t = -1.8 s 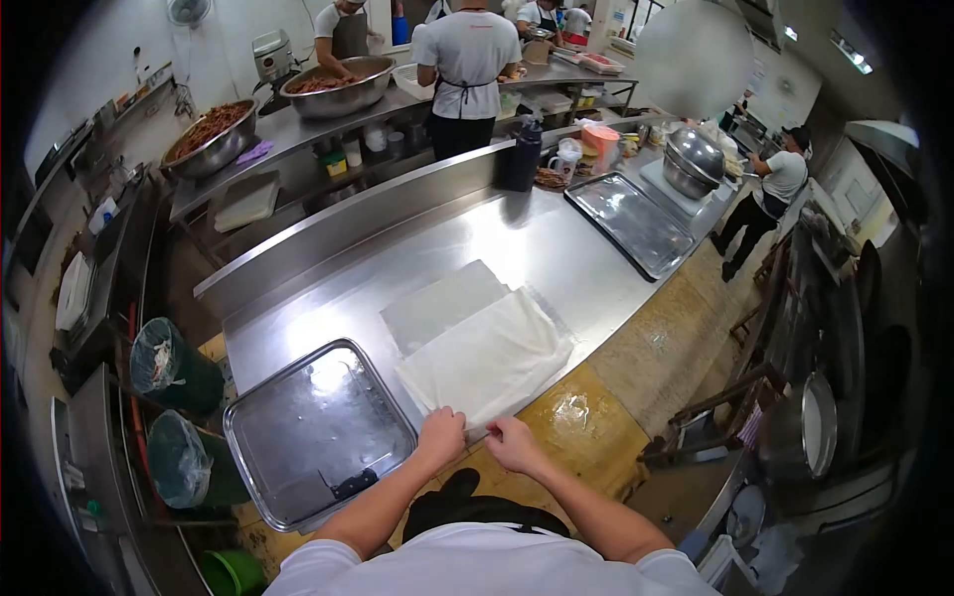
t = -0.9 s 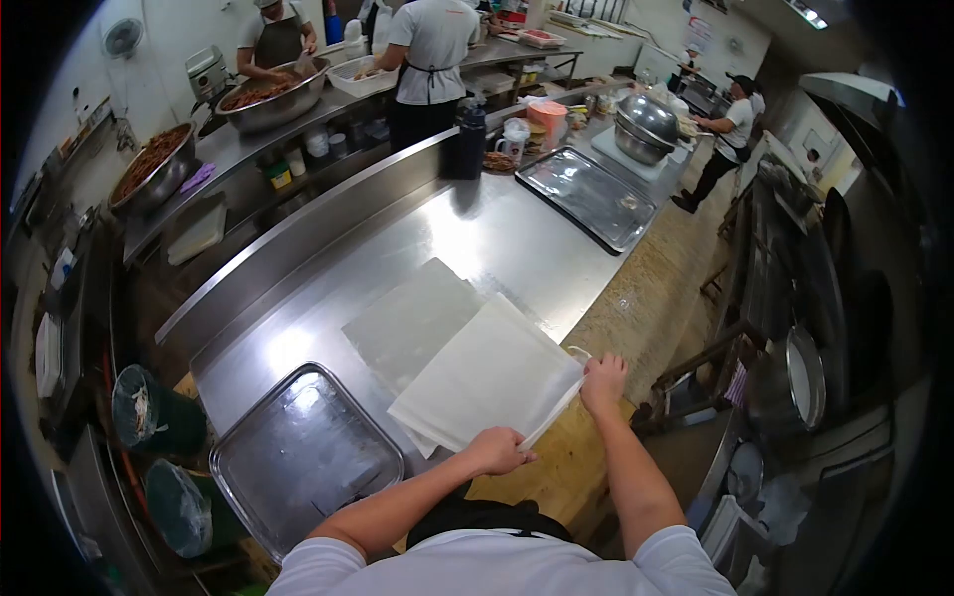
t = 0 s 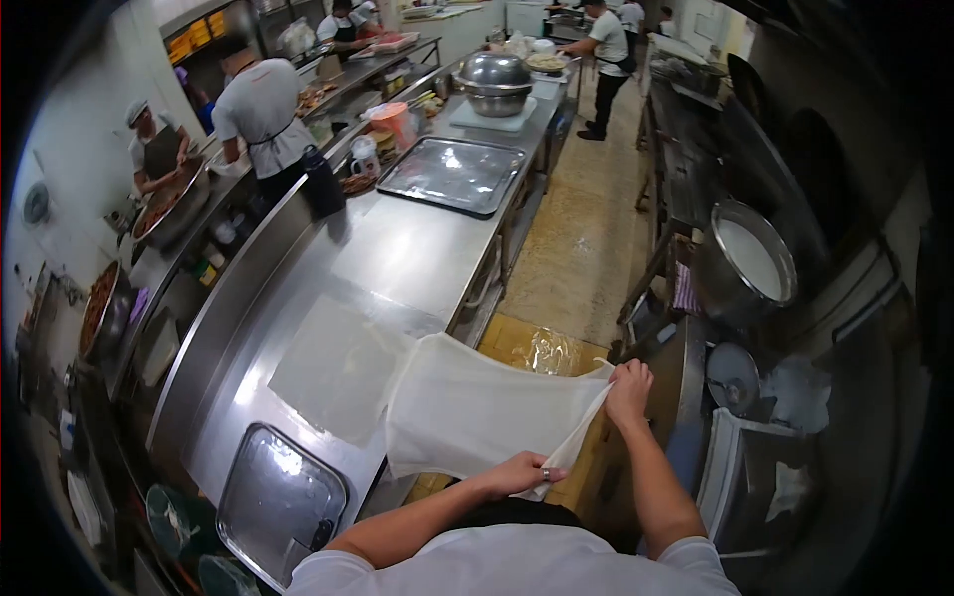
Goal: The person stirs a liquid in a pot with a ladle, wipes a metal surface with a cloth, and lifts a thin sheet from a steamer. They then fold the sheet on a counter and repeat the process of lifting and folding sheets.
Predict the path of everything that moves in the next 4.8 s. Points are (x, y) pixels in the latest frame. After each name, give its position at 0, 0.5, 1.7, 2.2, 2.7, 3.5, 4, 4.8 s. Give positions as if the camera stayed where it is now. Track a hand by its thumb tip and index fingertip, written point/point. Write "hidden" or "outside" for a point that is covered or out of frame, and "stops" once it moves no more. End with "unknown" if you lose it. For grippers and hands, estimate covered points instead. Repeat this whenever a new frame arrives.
thin white cloth: (489, 414) (546, 444) hidden outside outside outside hidden outside
left hand: (565, 474)/(557, 486) (491, 419)/(501, 422) unknown
right hand: (616, 380)/(613, 382) (597, 487)/(597, 484) unknown

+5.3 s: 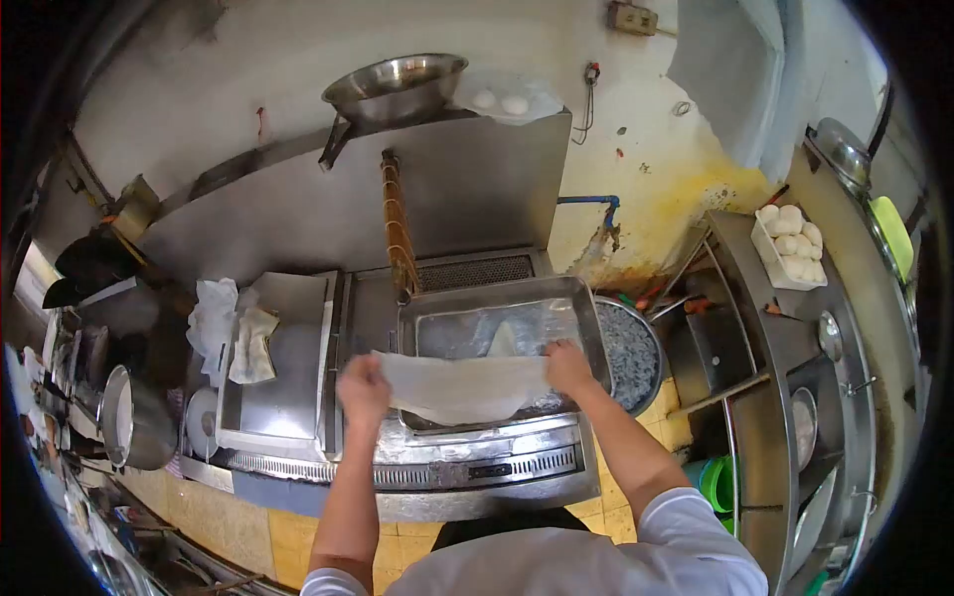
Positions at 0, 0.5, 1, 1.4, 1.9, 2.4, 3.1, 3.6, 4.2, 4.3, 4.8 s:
thin white cloth: (462, 387) (488, 399) (490, 398) (482, 394) (484, 390) (476, 378) (481, 398) (460, 386) (510, 402) (511, 403) (475, 378)
left hand: (378, 371)/(379, 364) (470, 369)/(473, 359) (452, 371)/(465, 352) (436, 379)/(444, 364) (442, 397)/(441, 394) (434, 336)/(441, 323) (415, 378)/(423, 356) (332, 345)/(332, 345) (519, 367)/(505, 336) (537, 361)/(530, 336) (412, 335)/(412, 322)
right hand: (547, 355)/(545, 351) (488, 359)/(477, 354) (481, 363)/(474, 348) (498, 359)/(489, 349) (537, 377)/(536, 373) (508, 369)/(499, 358) (528, 361)/(519, 346) (580, 358)/(574, 353) (538, 346)/(533, 341) (533, 335)/(522, 323) (536, 368)/(530, 361)

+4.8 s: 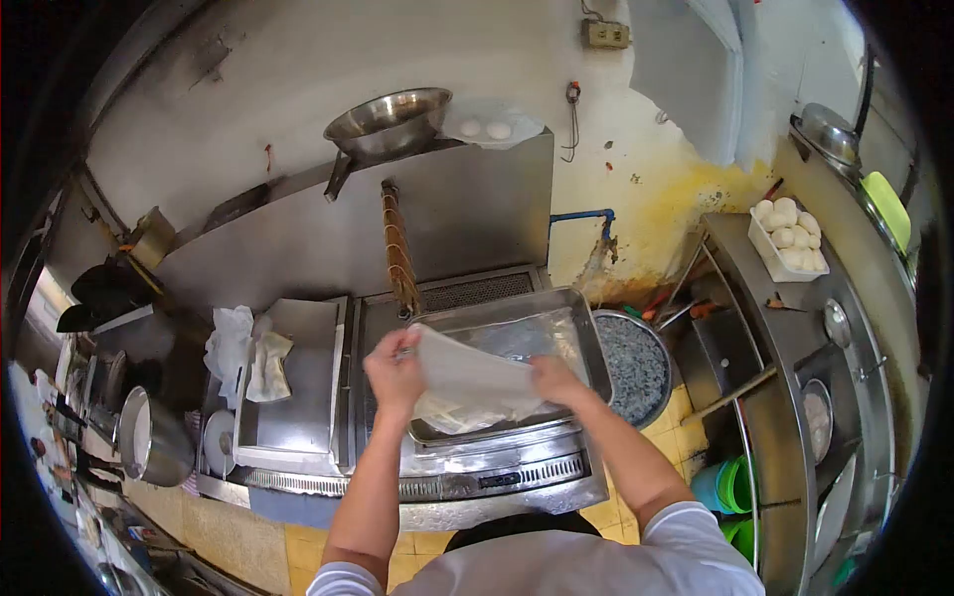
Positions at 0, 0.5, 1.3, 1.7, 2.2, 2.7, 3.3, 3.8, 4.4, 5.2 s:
thin white cloth: (474, 384) (452, 391) (460, 379) (461, 389) (487, 395) (473, 389) (465, 392) (495, 399) (461, 402) (482, 404)
left hand: (412, 344)/(412, 332) (368, 353)/(371, 346) (395, 328)/(398, 318) (421, 348)/(424, 338) (450, 380)/(433, 365) (453, 305)/(455, 297) (428, 357)/(446, 341) (458, 408)/(456, 405) (402, 379)/(407, 360) (477, 399)/(478, 390)
right hand: (535, 375)/(530, 369) (528, 389)/(524, 382) (517, 363)/(513, 364) (483, 374)/(479, 372) (505, 352)/(502, 350) (479, 346)/(468, 347) (484, 377)/(470, 364) (546, 395)/(549, 393) (522, 378)/(517, 367) (481, 387)/(489, 397)

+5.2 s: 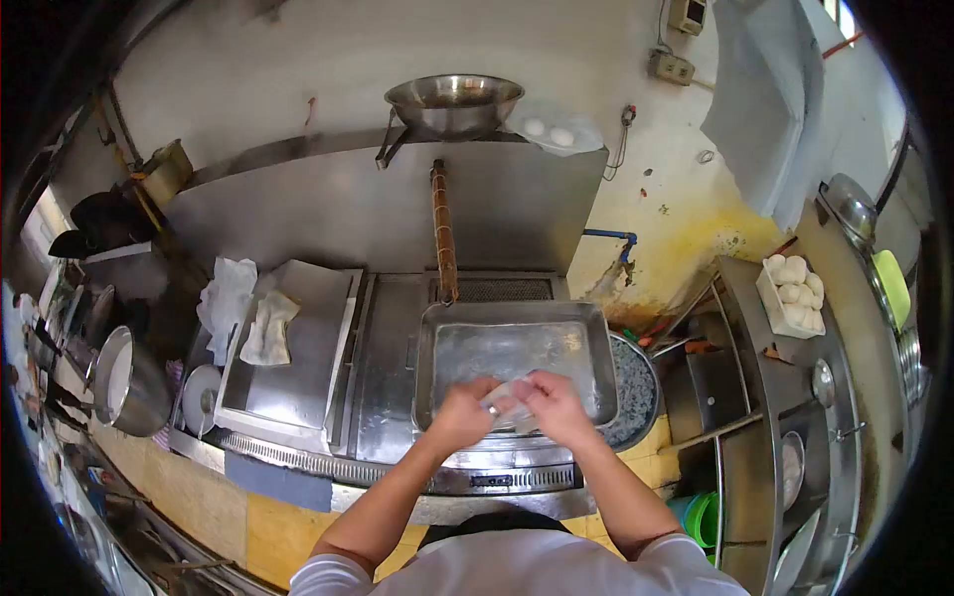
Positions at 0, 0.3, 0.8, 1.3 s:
thin white cloth: (511, 405) (535, 395) (512, 395) (521, 343)
left hand: (507, 399)/(507, 390) (480, 428)/(476, 426) (322, 365)/(313, 364) (455, 299)/(445, 282)
right hand: (515, 388)/(520, 399) (595, 345)/(591, 348) (734, 337)/(726, 345) (591, 303)/(588, 300)

